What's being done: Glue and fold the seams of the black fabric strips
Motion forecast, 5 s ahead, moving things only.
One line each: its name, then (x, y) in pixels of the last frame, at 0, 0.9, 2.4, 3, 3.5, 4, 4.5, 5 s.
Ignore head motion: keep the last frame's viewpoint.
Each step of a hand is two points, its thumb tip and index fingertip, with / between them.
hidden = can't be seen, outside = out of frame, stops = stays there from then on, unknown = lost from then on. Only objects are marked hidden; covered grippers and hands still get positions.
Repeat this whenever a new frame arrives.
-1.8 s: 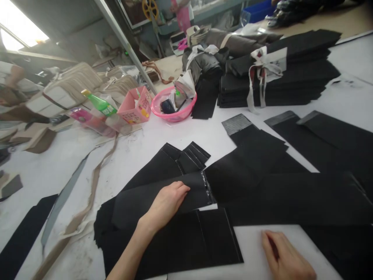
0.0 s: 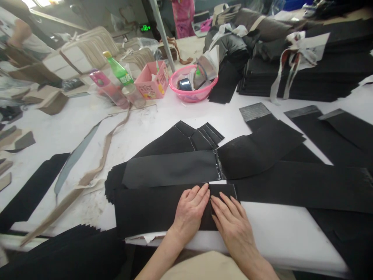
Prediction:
black fabric strip: (174, 208) (174, 208) (167, 211) (167, 212) stops
left hand: (204, 201)/(210, 192) (206, 204)/(213, 195) (211, 204)/(212, 197) (233, 208)/(240, 197) (231, 203)/(236, 190) (229, 203)/(237, 191) (230, 201)/(236, 190) (229, 200)/(236, 190)
right hand: (217, 212)/(210, 201) (218, 216)/(209, 208) (246, 222)/(242, 208) (244, 218)/(239, 205) (249, 228)/(241, 215) (256, 238)/(247, 227) (246, 214)/(239, 202) (260, 241)/(244, 225)

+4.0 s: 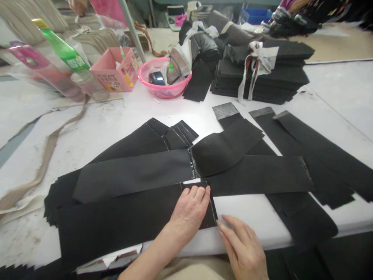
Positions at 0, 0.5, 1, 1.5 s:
right hand: (226, 231)/(218, 221) (217, 209)/(211, 198) (229, 232)/(216, 219) (230, 239)/(219, 230)

